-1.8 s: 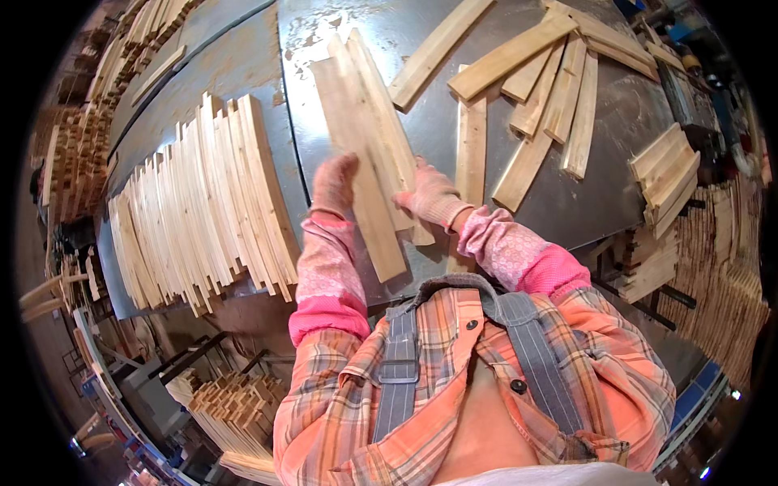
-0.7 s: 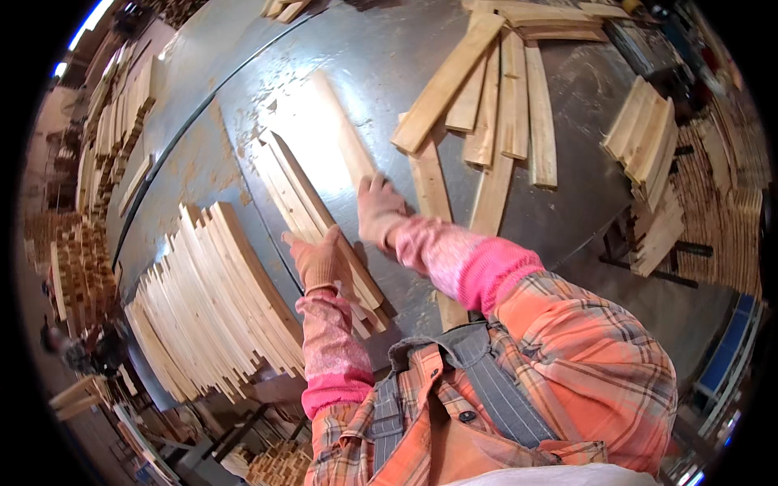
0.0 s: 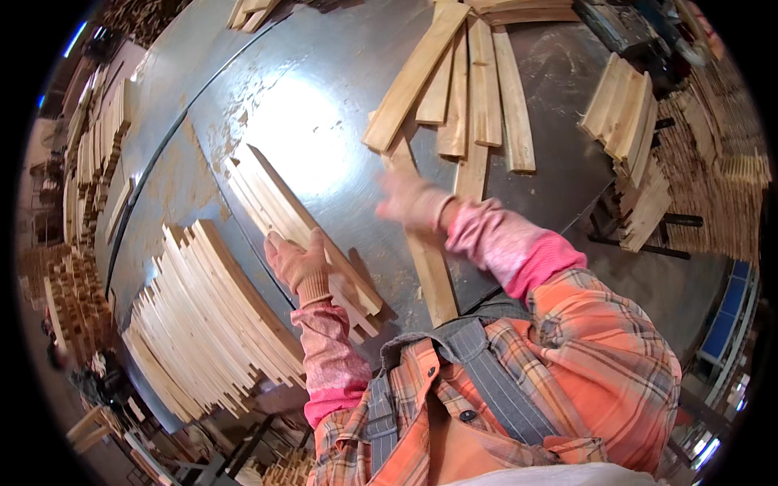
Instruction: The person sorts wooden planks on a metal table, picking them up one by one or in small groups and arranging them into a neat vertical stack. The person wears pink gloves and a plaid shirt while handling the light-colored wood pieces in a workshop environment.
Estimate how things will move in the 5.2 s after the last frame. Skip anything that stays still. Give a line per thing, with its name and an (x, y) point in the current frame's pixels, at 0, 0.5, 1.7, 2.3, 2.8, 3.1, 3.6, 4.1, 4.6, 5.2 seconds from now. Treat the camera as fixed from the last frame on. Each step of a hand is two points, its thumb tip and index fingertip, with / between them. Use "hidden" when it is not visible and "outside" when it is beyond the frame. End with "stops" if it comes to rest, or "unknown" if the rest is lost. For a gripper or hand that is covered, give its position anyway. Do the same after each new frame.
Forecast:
bundle of light wooden planks: (292, 237) (270, 229) (270, 229) (294, 248) (318, 240) (321, 233) (335, 226) (294, 218) (226, 161) (304, 249)
pale wooden plank: (312, 227) (292, 221) (292, 221) (292, 221) (325, 230) (327, 220) (339, 219) (300, 206) (226, 156) (309, 246)
golden wooden plank: (417, 75) (430, 51) (435, 166) (327, 242) (355, 228) (345, 225) (350, 223) (306, 210) (232, 166) (309, 255)
long pale wooden plank: hidden (495, 3) (387, 87) (335, 205) (342, 222) (337, 216) (348, 215) (308, 203) (311, 222) (314, 242)
light wooden plank: (423, 237) (423, 237) (423, 237) (423, 237) (423, 237) (423, 237) (402, 201) (330, 181) (307, 92) (342, 223)
left hand: (314, 235)/(269, 234) (430, 93)/(388, 82) (368, 175)/(330, 153) (299, 255)/(275, 267) (335, 249)/(314, 254) (328, 230)/(297, 240) (302, 227)/(300, 230) (266, 212)/(257, 195) (242, 238)/(224, 216) (281, 284)/(269, 266)
right hand: (385, 206)/(379, 174) (439, 98)/(460, 86) (451, 179)/(447, 168) (357, 249)/(364, 231) (365, 233)/(381, 220) (354, 243)/(376, 212) (386, 201)/(403, 161) (302, 188)/(317, 177) (291, 191)/(280, 155) (331, 223)/(329, 209)

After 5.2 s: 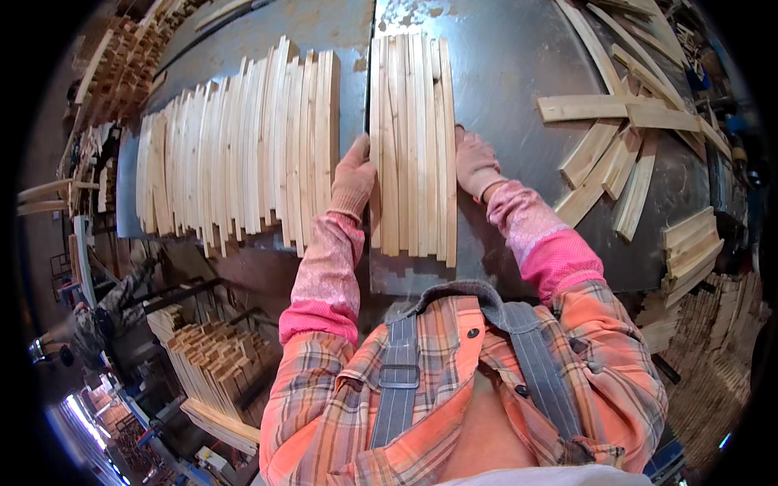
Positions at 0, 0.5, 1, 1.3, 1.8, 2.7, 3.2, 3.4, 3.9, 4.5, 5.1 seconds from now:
bundle of light wooden planks: (411, 146) (404, 151) (357, 151) (344, 147) (344, 147) (344, 147) (344, 147) (344, 147) (344, 147) (276, 141) (246, 165)
pale wooden plank: (421, 146) (415, 150) (376, 149) hidden hidden hidden hidden hidden hidden hidden hidden
golden wooden plank: (439, 148) (432, 153) (397, 151) (410, 147) (371, 158) (212, 294) (198, 411) (209, 400) (200, 402) (200, 402) hidden
long pale wooden plank: (429, 146) (423, 150) (385, 149) (379, 142) hidden hidden hidden hidden hidden hidden hidden
light wooden plank: (449, 152) (445, 155) (412, 159) (434, 159) (440, 154) (426, 74) (426, 74) (426, 74) (426, 74) (391, 112) (300, 161)
left hand: (375, 156)/(374, 134) (369, 164)/(366, 151) (381, 194)/(369, 170) (432, 216)/(396, 176) (372, 227)/(379, 194) (223, 291)/(216, 276) (198, 398)/(195, 402) (209, 405)/(203, 409) (215, 252)/(205, 240) (268, 217)/(257, 193) (304, 210)/(282, 191)
right hand: (452, 143)/(457, 132) (432, 156)/(439, 158) (399, 157)/(415, 153) (422, 151)/(423, 154) (427, 146)/(429, 152) (289, 320)/(279, 309) (207, 283)/(207, 262) (214, 228)/(218, 203) (330, 131)/(354, 130) (295, 129)/(319, 125) (275, 163)/(287, 162)

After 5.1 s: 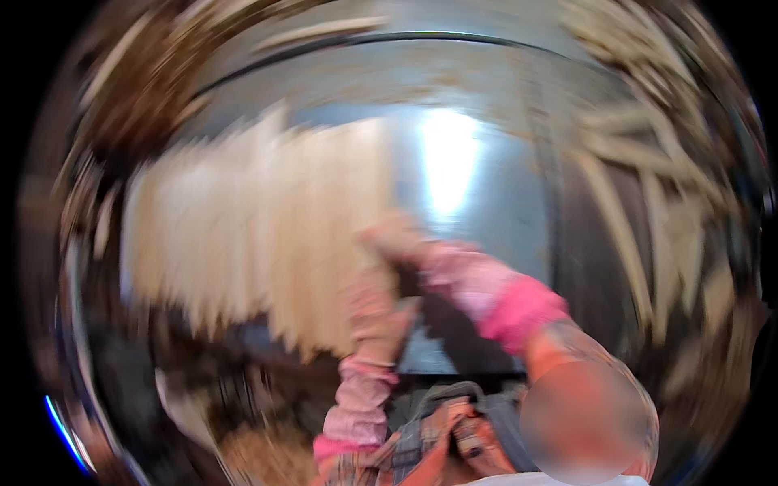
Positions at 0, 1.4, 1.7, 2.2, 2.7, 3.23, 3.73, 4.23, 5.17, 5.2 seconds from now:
bundle of light wooden planks: (346, 231) (305, 189) stops
light wooden plank: (383, 231) (456, 187) hidden hidden hidden hidden hidden hidden hidden hidden
pale wooden plank: (617, 231) (580, 248) (362, 205) (325, 201) stops
light wooden plank: hidden (613, 105) (613, 105) (613, 105) (632, 107) (612, 163) (584, 171) (603, 170) (581, 222) (569, 219)
knotty wooden plank: hidden (588, 147) (588, 147) (588, 147) (588, 147) (588, 147) (588, 147) (588, 147) (517, 237) (510, 242)
long wooden plank: hidden hidden hidden hidden (704, 177) (705, 163) (666, 141) (681, 210) (710, 257) (710, 257)
tan wooden plank: hidden hidden hidden hidden hidden (702, 178) (664, 166) (674, 243) (688, 264) (688, 264)
tan wooden plank: hidden hidden hidden hidden hidden hidden (655, 159) (630, 141) (610, 170) (610, 170)
left hand: (413, 300)/(384, 271) (573, 262)/(555, 258) (366, 258)/(347, 250) (438, 127)/(423, 105) (575, 114)/(550, 84) (566, 228)/(543, 205) (550, 252)/(524, 237) (556, 243)/(531, 233) (538, 255)/(524, 255) (541, 256)/(522, 255)
right hand: (371, 233)/(380, 232) (570, 296)/(565, 265) (573, 283)/(566, 259) (673, 244)/(676, 236) (680, 177)/(675, 158) (668, 183)/(662, 173) (648, 131)/(652, 130) (626, 215)/(627, 183) (558, 314)/(551, 282) (547, 329)/(540, 301)

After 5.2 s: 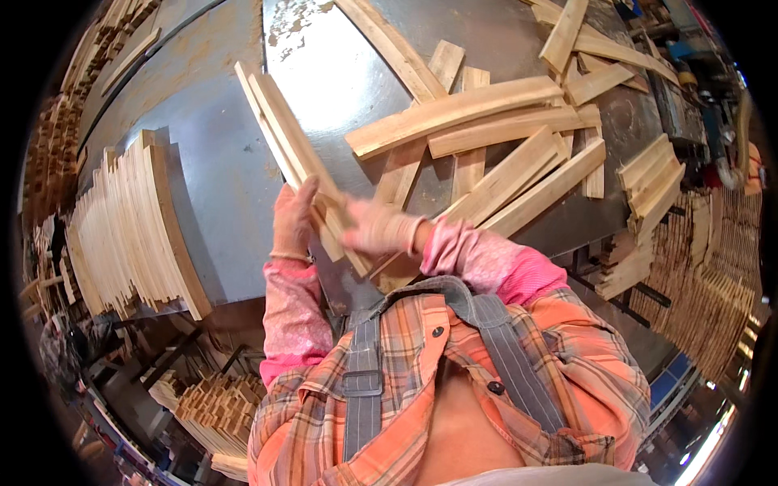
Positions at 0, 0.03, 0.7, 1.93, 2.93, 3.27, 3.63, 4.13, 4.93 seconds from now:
light wooden plank: (282, 156) (275, 157) (271, 170) (260, 160) (214, 191) (164, 213) (168, 236) stops
knotty wooden plank: (306, 170) (302, 177) (300, 193) (283, 172) (237, 204) (174, 218) (178, 235) stops
long wooden plank: (452, 113) (452, 113) (452, 113) (301, 186) (251, 224) (187, 226) (189, 236) stops
tan wooden plank: (391, 49) (391, 49) (391, 49) (391, 49) (360, 85) (495, 24) (445, 28) (445, 28) hidden
light wooden plank: (407, 152) (407, 152) (407, 152) (407, 152) (407, 152) (407, 152) (340, 156) (317, 190) (352, 148)
yellowish wooden plank: (545, 192) (545, 192) (545, 192) (545, 192) (545, 192) (545, 192) (545, 192) (543, 214) (442, 188)
left hand: (309, 186)/(308, 187) (318, 183)/(312, 186) (320, 212)/(310, 216) (312, 183)/(264, 178) (259, 214)/(236, 210) (196, 239)/(173, 238) (370, 192)/(333, 159) (321, 189)/(307, 173) (366, 155)/(339, 144)
right hand: (346, 235)/(343, 202) (347, 252)/(342, 223) (479, 70)/(464, 57) (366, 122)/(385, 113) (381, 143)/(390, 133) outside (543, 211)/(562, 219) (533, 217)/(530, 211) (441, 223)/(434, 221)

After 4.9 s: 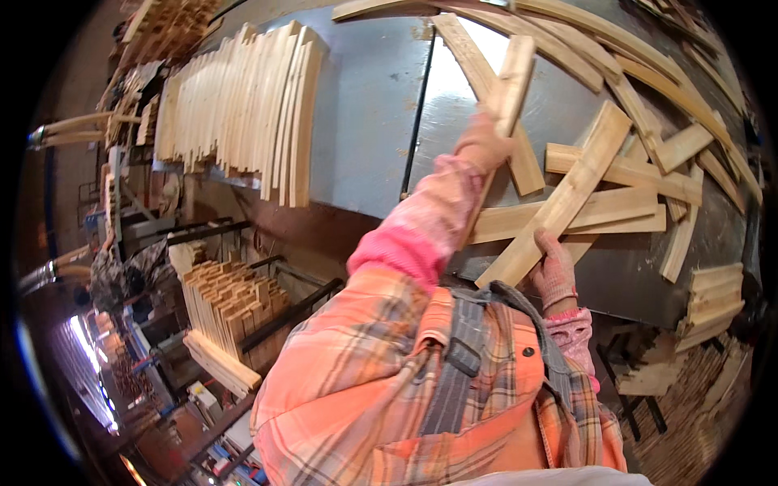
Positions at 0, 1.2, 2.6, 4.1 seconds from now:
light wooden plank: (498, 128) (294, 117) hidden hidden
yellowish wooden plank: (562, 200) (376, 99) (311, 83) (311, 83)
pale wooden plank: hidden outside outside (417, 93)
orange-tinted wooden plank: hidden hidden (548, 5) (480, 103)
left hand: (510, 139)/(490, 118) (325, 113)/(308, 92) outside (422, 101)/(429, 104)
right hand: (539, 233)/(533, 229) (376, 170)/(393, 166) outside (461, 164)/(477, 165)

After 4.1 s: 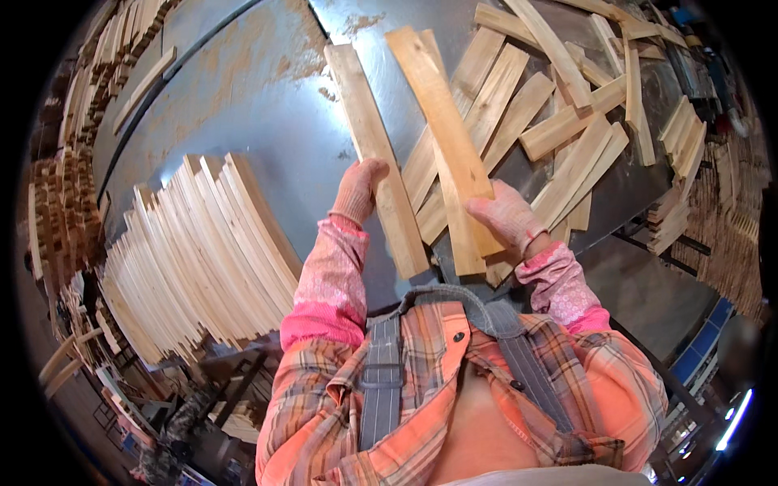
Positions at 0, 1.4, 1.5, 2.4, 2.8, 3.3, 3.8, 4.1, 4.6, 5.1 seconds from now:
pale wooden plank: (376, 160) (287, 238) (283, 240) (277, 244) (277, 244) (277, 244) (277, 244) (277, 244) hidden hidden
orange-tinted wooden plank: (446, 134) (303, 241) (296, 243) (279, 253) (279, 253) (279, 253) (279, 253) (279, 253) hidden hidden
short wooden plank: (489, 103) (483, 115) (423, 141) (317, 241) (305, 223) (305, 223) (307, 218) (320, 202) (306, 313) (299, 407)
light wooden plank: (452, 109) (452, 109) (452, 109) (452, 109) (460, 103) (373, 183) (341, 211) (364, 197) (333, 239) (298, 287)
light wooden plank: (511, 128) (511, 128) (511, 128) (511, 128) (486, 157) (386, 191) (349, 207) (373, 197) (340, 245) (305, 299)
left hand: (379, 162)/(383, 159) (296, 229)/(263, 214) (299, 229)/(268, 218) (291, 187)/(270, 174) (436, 176)/(404, 144) (412, 255)/(389, 237) (343, 254)/(326, 231) (352, 242)/(336, 213) (355, 354)/(330, 328) (314, 437)/(300, 437)
right hand: (465, 201)/(469, 188) (471, 155)/(469, 149) (425, 189)/(424, 178) (342, 275)/(346, 257) (472, 174)/(496, 163) (398, 212)/(402, 205) (362, 229)/(368, 215) (384, 221)/(389, 205) (337, 237)/(336, 208) (299, 420)/(296, 413)

